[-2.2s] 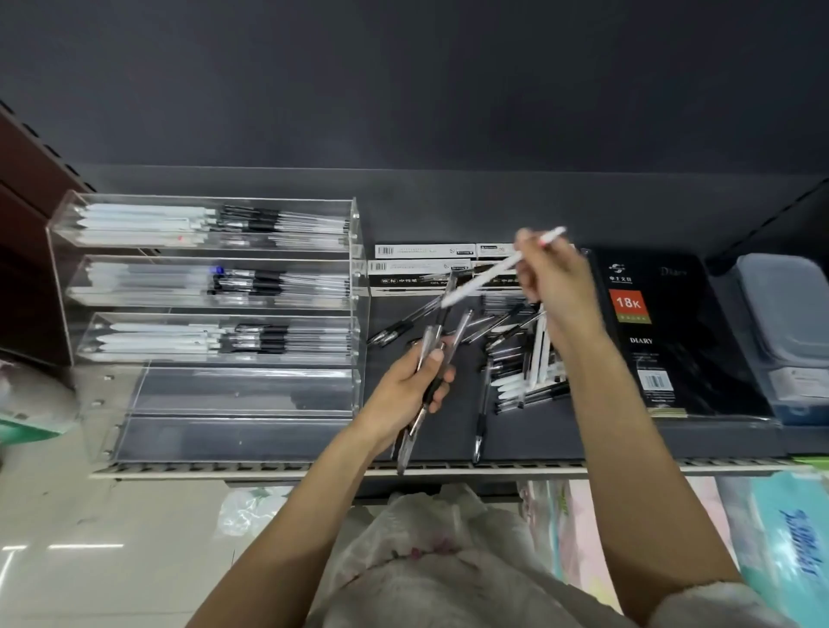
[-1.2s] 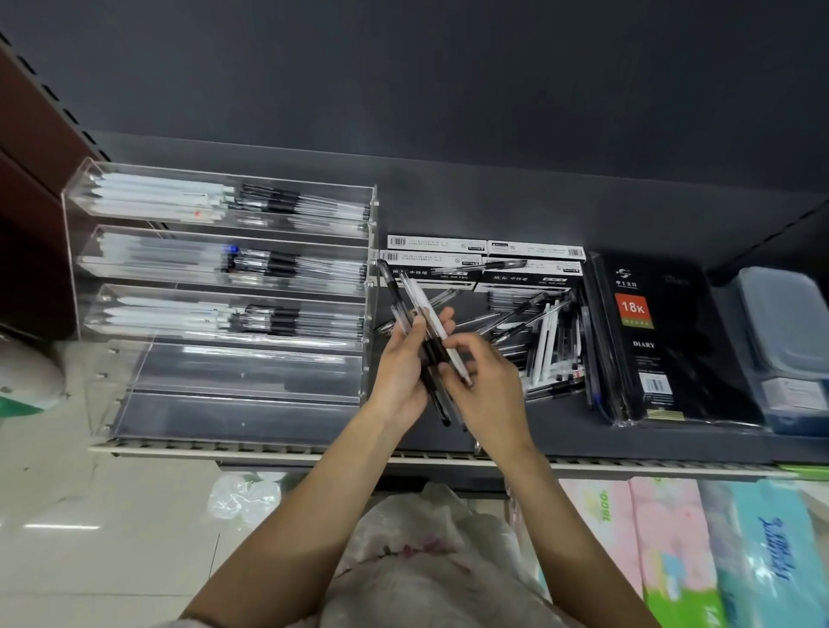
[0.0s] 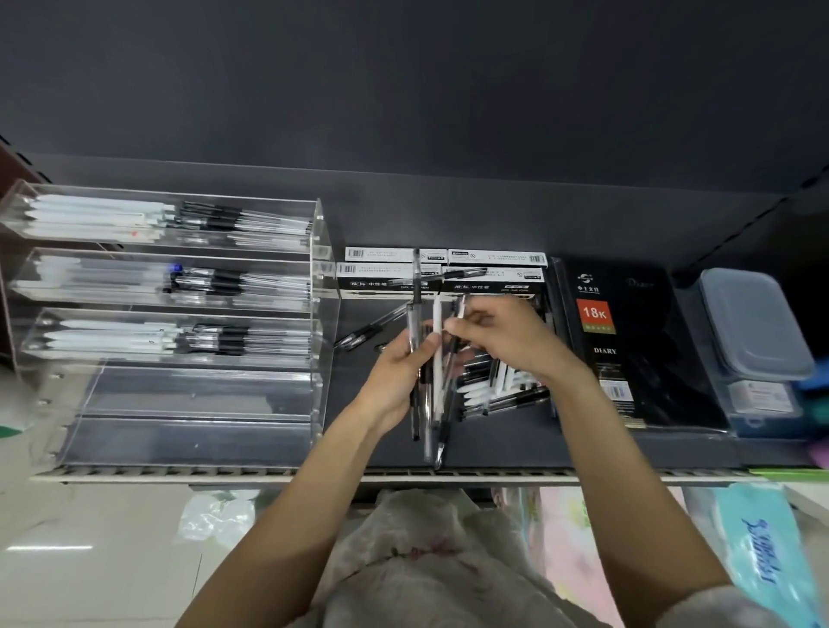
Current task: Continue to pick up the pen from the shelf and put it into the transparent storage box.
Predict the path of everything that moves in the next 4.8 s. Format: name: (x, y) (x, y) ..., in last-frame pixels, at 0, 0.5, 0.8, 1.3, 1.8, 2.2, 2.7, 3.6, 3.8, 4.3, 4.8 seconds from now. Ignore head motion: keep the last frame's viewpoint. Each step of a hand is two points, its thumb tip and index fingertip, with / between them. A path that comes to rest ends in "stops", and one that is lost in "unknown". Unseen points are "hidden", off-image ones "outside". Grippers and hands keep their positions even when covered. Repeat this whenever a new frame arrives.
white pen: (438, 356) (465, 351) (455, 322) (437, 332) (479, 371) (479, 376) (477, 342) (456, 351) (444, 363) (455, 374) (428, 407)
bunch of black gel pens: (422, 363) (446, 350) (436, 330) (430, 334) (482, 344) (484, 341) (458, 300) (439, 340) (426, 339) (447, 367) (414, 405)
left hand: (437, 333)/(452, 321) (456, 323)/(466, 308) (448, 306)/(455, 297) (436, 313)/(444, 306) (487, 324)/(497, 335) (507, 339)/(500, 345) (478, 288)/(478, 292) (465, 337)/(490, 351) (457, 348)/(477, 355) (471, 383)/(472, 372) (429, 403)/(446, 418)
right hand: (443, 322)/(454, 332) (493, 314)/(501, 306) (469, 400)/(482, 378) (578, 378)/(570, 370) (490, 295)/(523, 321) (489, 290)/(511, 312) (514, 359)/(483, 353) (466, 321)/(463, 321) (449, 339)/(456, 339) (444, 359)/(457, 338) (432, 387)/(429, 371)

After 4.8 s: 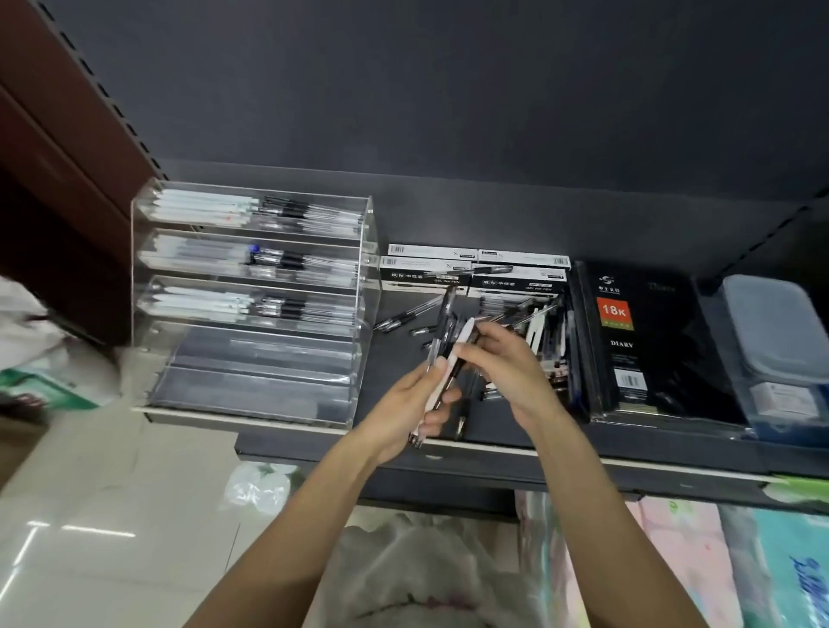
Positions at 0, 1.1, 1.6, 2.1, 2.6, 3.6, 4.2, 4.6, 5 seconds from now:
white pen: (449, 365) (223, 269) (172, 266) (191, 297) hidden hidden hidden hidden hidden
bunch of black gel pens: (438, 360) (99, 321) (93, 309) (102, 313) (121, 321) (185, 336) (208, 325) (190, 328) (202, 318)
left hand: (450, 360)/(464, 373) (103, 313)/(122, 322) (100, 299)/(115, 304) (108, 303)/(130, 304) (127, 308)/(155, 298) (190, 322)/(221, 325) (227, 314)/(255, 319) (207, 311)/(227, 312) (228, 306)/(247, 310)
right hand: (454, 350)/(452, 338) (222, 271)/(212, 242) (185, 267)/(169, 260) (212, 306)/(186, 298) (131, 324)/(143, 309) (321, 360)/(298, 358) (256, 347)/(253, 335) (338, 347)/(321, 338) (272, 318)/(272, 308)

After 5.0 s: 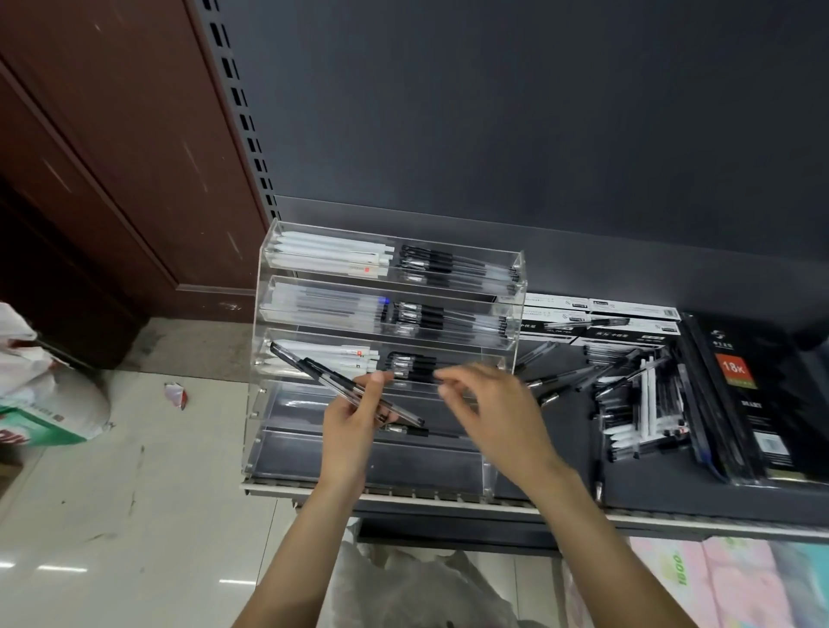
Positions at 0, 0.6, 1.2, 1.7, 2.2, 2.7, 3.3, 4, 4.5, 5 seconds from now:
bunch of black gel pens: (347, 386) (326, 379) (387, 371) (447, 356) (440, 370) stops
bunch of white and black pens: hidden hidden hidden hidden hidden hidden hidden (644, 421) (639, 424) (616, 425)
left hand: (379, 372)/(398, 377) (366, 364)/(375, 373) (430, 361)/(437, 373) (386, 390)/(384, 372) (390, 387)/(386, 364) (498, 398)/(509, 378) (604, 462)/(581, 437) (651, 442)/(624, 405) (633, 437)/(610, 412) (615, 435)/(606, 444)
right hand: (440, 390)/(433, 376) (487, 403)/(483, 401) (445, 392)/(444, 385) (509, 360)/(510, 357) (511, 398)/(491, 384) (616, 430)/(608, 407) (657, 459)/(649, 423) (654, 457)/(651, 438) (656, 457)/(655, 438) (649, 456)/(652, 441)

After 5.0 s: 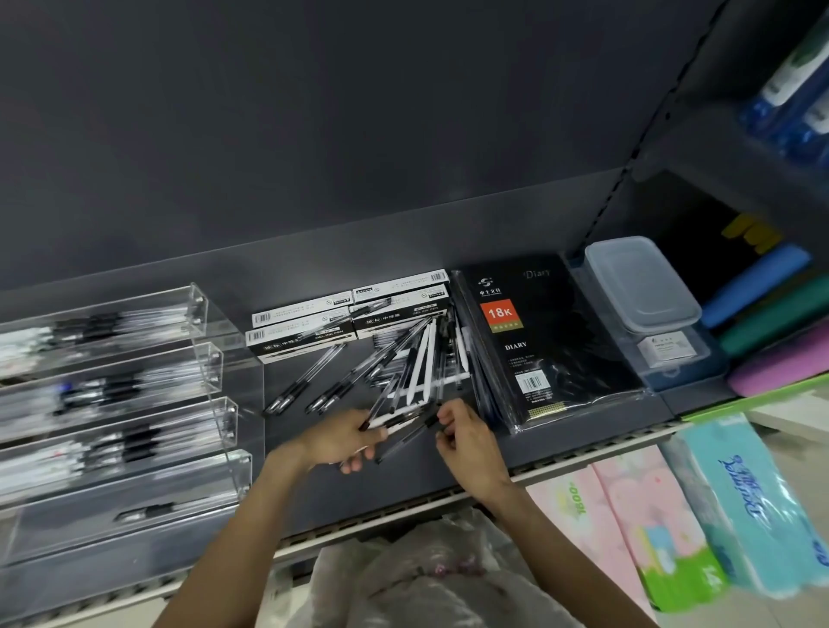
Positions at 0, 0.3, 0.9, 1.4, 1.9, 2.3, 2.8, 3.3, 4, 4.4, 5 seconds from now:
bunch of white and black pens: (389, 417) (340, 413) (363, 408) (381, 392) (361, 392) (355, 402) (359, 422) (347, 421) (336, 371) (322, 398) (174, 511)
white pen: hidden hidden hidden hidden hidden hidden hidden hidden hidden (334, 390) (200, 473)
left hand: (389, 428)/(380, 441) (345, 418)/(353, 430) (366, 411)/(387, 413) (365, 417)/(378, 417) (363, 389)/(373, 364) (355, 395)/(377, 385) (370, 410)/(380, 406) (353, 410)/(361, 404) (343, 364)/(349, 351) (323, 384)/(337, 362) (173, 494)/(186, 459)
right hand: (440, 432)/(440, 416) (431, 423)/(433, 414) (385, 379)/(380, 343) (437, 345)/(435, 336) (399, 406)/(407, 403) (371, 441)/(383, 436) (348, 365)/(344, 336) (396, 279)/(399, 293) (366, 405)/(365, 400) (357, 416)/(354, 412) (236, 504)/(232, 494)

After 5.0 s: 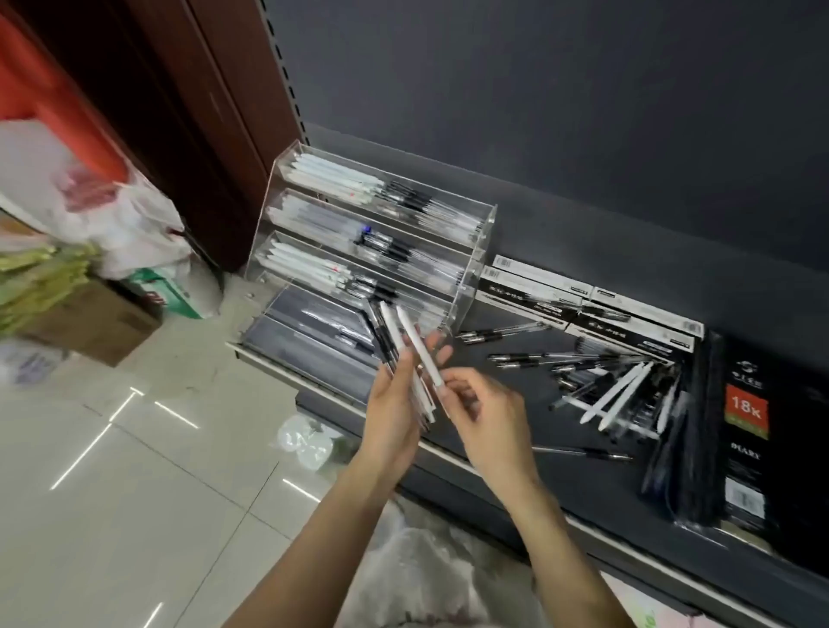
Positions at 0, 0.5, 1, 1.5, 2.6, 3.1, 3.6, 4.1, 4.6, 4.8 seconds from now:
bunch of white and black pens: (402, 360) (210, 316) (230, 292) (222, 289) (273, 292) (272, 316) (284, 322) (381, 332) (382, 344) (382, 344)
white pen: (420, 347) (297, 312) hidden hidden (296, 305) stops
pair of white pens: (404, 363) (221, 317) (243, 294) (286, 292) (298, 303) stops
left hand: (407, 349)/(427, 332) (207, 300)/(225, 288) (231, 278)/(249, 267) (230, 279)/(246, 266) (270, 283)/(302, 273) (280, 298)/(298, 306) (305, 315)/(305, 311) (342, 340)/(345, 330) (340, 343)/(345, 341) (340, 329)/(349, 322)
right hand: (440, 387)/(440, 378) (314, 322)/(308, 312) (288, 304)/(278, 300) (297, 309)/(295, 300) (280, 326)/(274, 316) (391, 346)/(384, 341) (352, 328)/(351, 317) (426, 355)/(425, 346) (419, 359)/(407, 356) (414, 382)/(403, 364)

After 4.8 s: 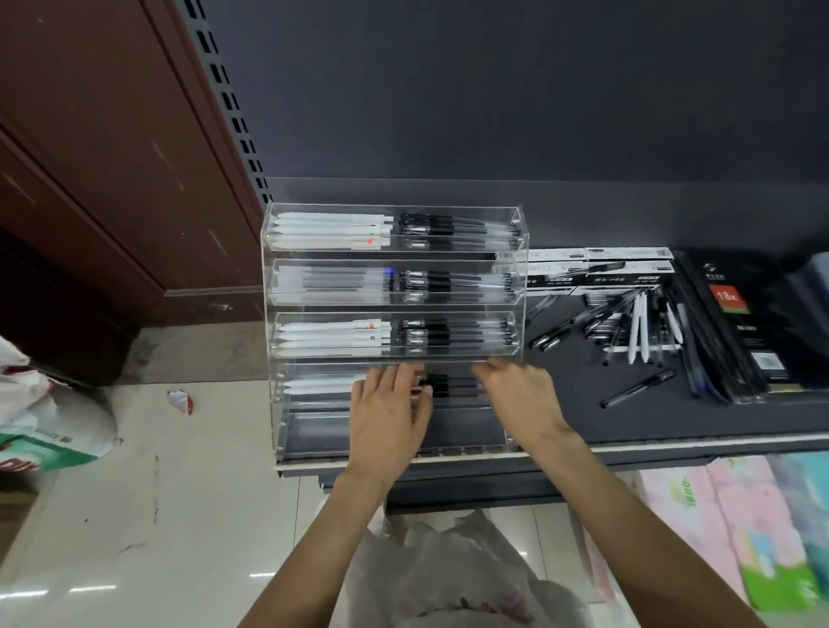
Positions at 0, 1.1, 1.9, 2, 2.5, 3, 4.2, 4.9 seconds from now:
small bunch of clear black-grip pens: (604, 313) (604, 313) (604, 310) (611, 311) (624, 339) (650, 381) (652, 326) (633, 339)
left hand: (426, 385)/(421, 374) (569, 328)/(563, 309) (583, 318)/(577, 308) (594, 320)/(584, 315) (610, 329)/(620, 330) (645, 395)/(650, 384) (626, 354)/(638, 341) (640, 346)/(650, 331)
right hand: (506, 400)/(487, 388) (645, 379)/(645, 343) (637, 376)/(636, 342) (638, 376)/(637, 343) (663, 352)/(660, 325) (654, 326)/(643, 311) (691, 335)/(686, 331) (659, 361)/(659, 359)

